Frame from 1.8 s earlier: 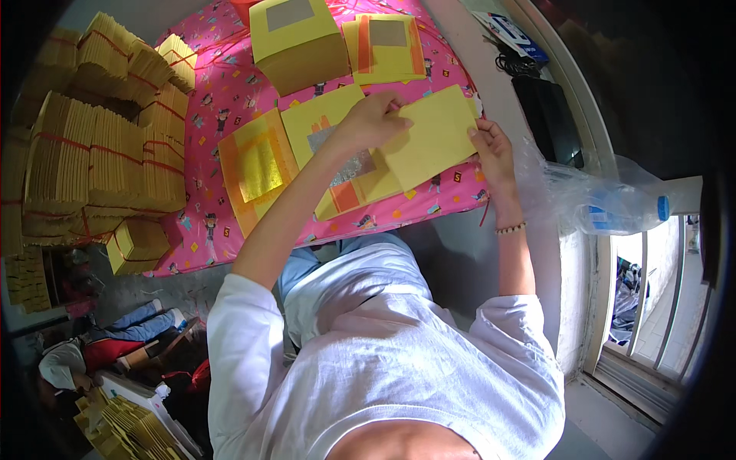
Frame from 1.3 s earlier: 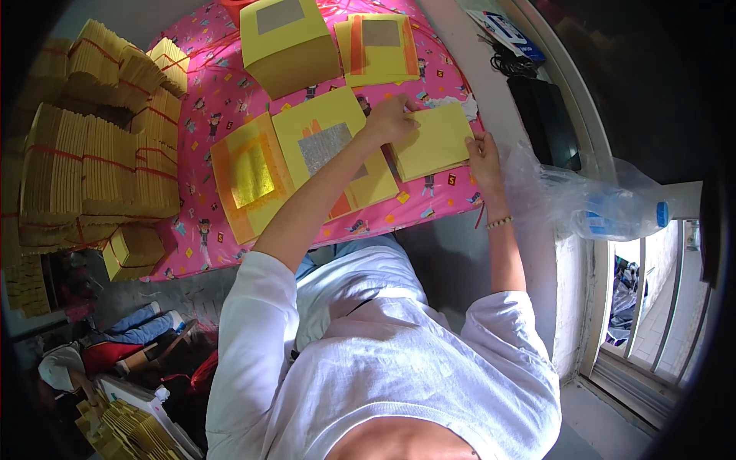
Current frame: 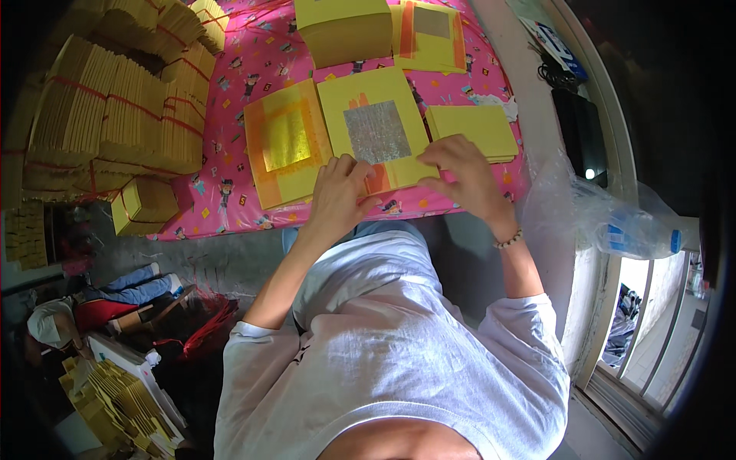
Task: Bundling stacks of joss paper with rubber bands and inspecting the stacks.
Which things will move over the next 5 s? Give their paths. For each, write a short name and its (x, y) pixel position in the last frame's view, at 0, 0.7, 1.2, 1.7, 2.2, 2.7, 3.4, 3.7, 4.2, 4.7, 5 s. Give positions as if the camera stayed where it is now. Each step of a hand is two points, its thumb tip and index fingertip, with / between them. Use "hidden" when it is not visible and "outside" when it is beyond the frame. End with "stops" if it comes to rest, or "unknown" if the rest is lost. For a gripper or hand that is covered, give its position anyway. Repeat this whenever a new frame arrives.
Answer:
yellow joss paper packet with silver foil: (375, 130) (374, 129) (374, 129) (370, 114) (388, 118) (387, 127) (392, 129) (395, 129) (401, 136) (392, 138) (389, 145)
left hand: (376, 196)/(369, 176) (371, 187)/(364, 183) (371, 185)/(365, 183) (369, 164)/(370, 149) (363, 156)/(358, 132) (368, 143)/(361, 105) (375, 114)/(382, 110) (378, 118)/(383, 106) (375, 132)/(369, 103) (373, 125)/(372, 102) (370, 130)/(373, 111)
right hand: (432, 176)/(432, 155) (415, 179)/(413, 172) (414, 176)/(413, 171) (403, 155)/(412, 118) (385, 162)/(395, 105) (384, 139)/(388, 110) (400, 116)/(395, 107) (397, 125)/(400, 107) (401, 137)/(404, 117) (414, 109)/(403, 107) (423, 100)/(413, 104)

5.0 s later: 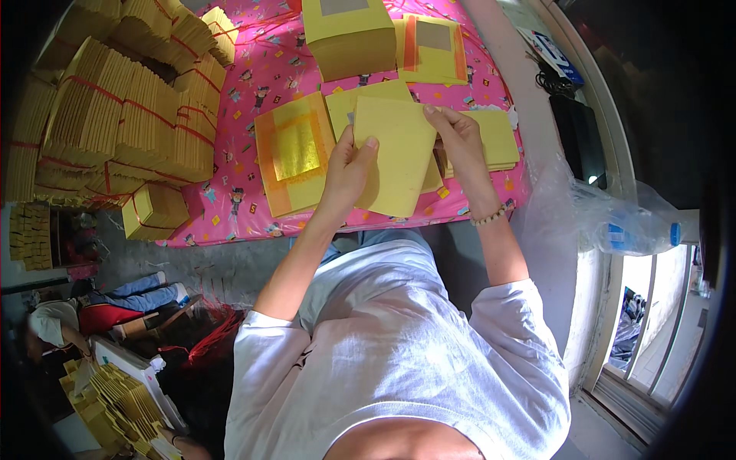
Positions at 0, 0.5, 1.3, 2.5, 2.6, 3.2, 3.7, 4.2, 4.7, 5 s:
yellow joss paper packet with silver foil: (393, 154) (390, 153) (382, 140) (464, 131) (466, 130) (477, 141) (479, 144) (476, 143) (477, 134) (477, 134)
left hand: (376, 139)/(378, 122) (371, 138)/(374, 129) (365, 126)/(367, 117) (433, 121)/(428, 111) (437, 119)/(431, 108) (454, 129)/(449, 109) (452, 132)/(452, 114) (449, 131)/(453, 115) (399, 166)/(395, 150) (373, 211)/(367, 189)
right hand: (425, 110)/(416, 114) (409, 146)/(402, 150) (401, 164)/(397, 161) (493, 135)/(492, 131) (499, 135)/(500, 131) (503, 150)/(508, 150) (503, 154)/(509, 153) (502, 157)/(504, 146) (469, 155)/(469, 143) (413, 201)/(407, 181)

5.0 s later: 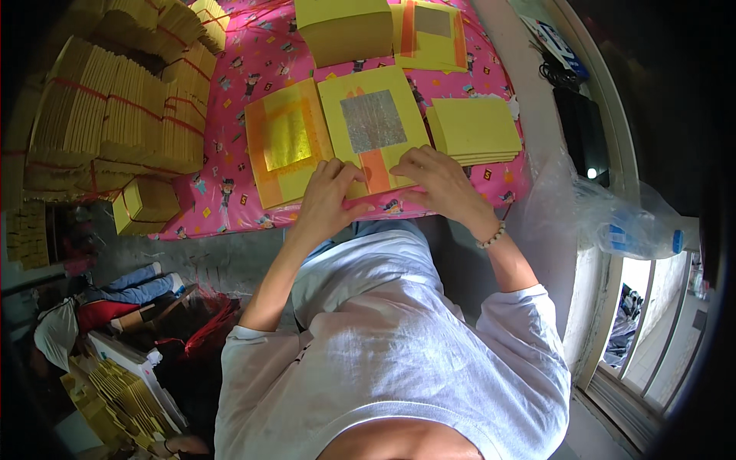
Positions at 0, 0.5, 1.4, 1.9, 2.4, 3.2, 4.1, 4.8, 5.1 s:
yellow joss paper packet with silver foil: (374, 127) (368, 127) (367, 122) (365, 122) (372, 130) (378, 126) (389, 124) (403, 136) (399, 139)
left hand: (366, 203)/(360, 179) (363, 191)/(358, 186) (374, 183)/(369, 171) (345, 152)/(342, 139) (368, 162)/(339, 114) (369, 135)/(358, 105) (384, 116)/(379, 95) (395, 142)/(386, 111) (392, 137)/(383, 110)
right hand: (408, 192)/(402, 172) (404, 183)/(403, 176) (399, 174)/(401, 166) (385, 151)/(419, 86) (374, 169)/(384, 119) (382, 148)/(388, 116) (393, 128)/(405, 102) (403, 154)/(409, 128) (404, 148)/(407, 124)

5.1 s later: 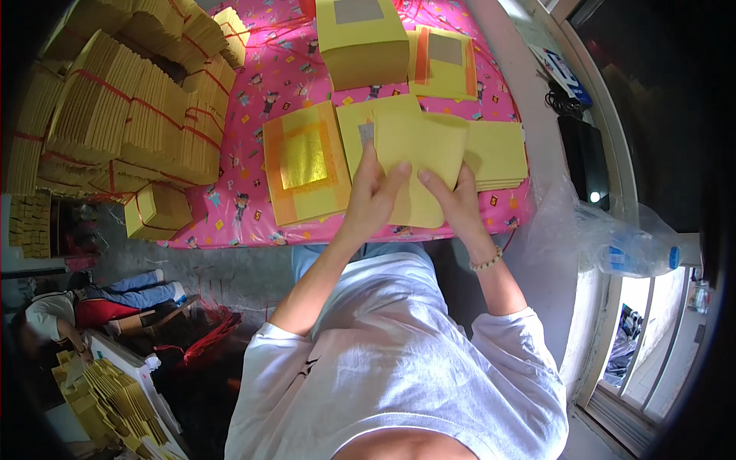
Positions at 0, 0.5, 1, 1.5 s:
yellow joss paper packet with silver foil: (419, 166) (406, 152) stops
left hand: (408, 163)/(400, 136) (397, 136)/(398, 127) stops
right hand: (418, 174)/(422, 150) (413, 139)/(410, 131) (415, 137)/(409, 134) (414, 138)/(407, 136)

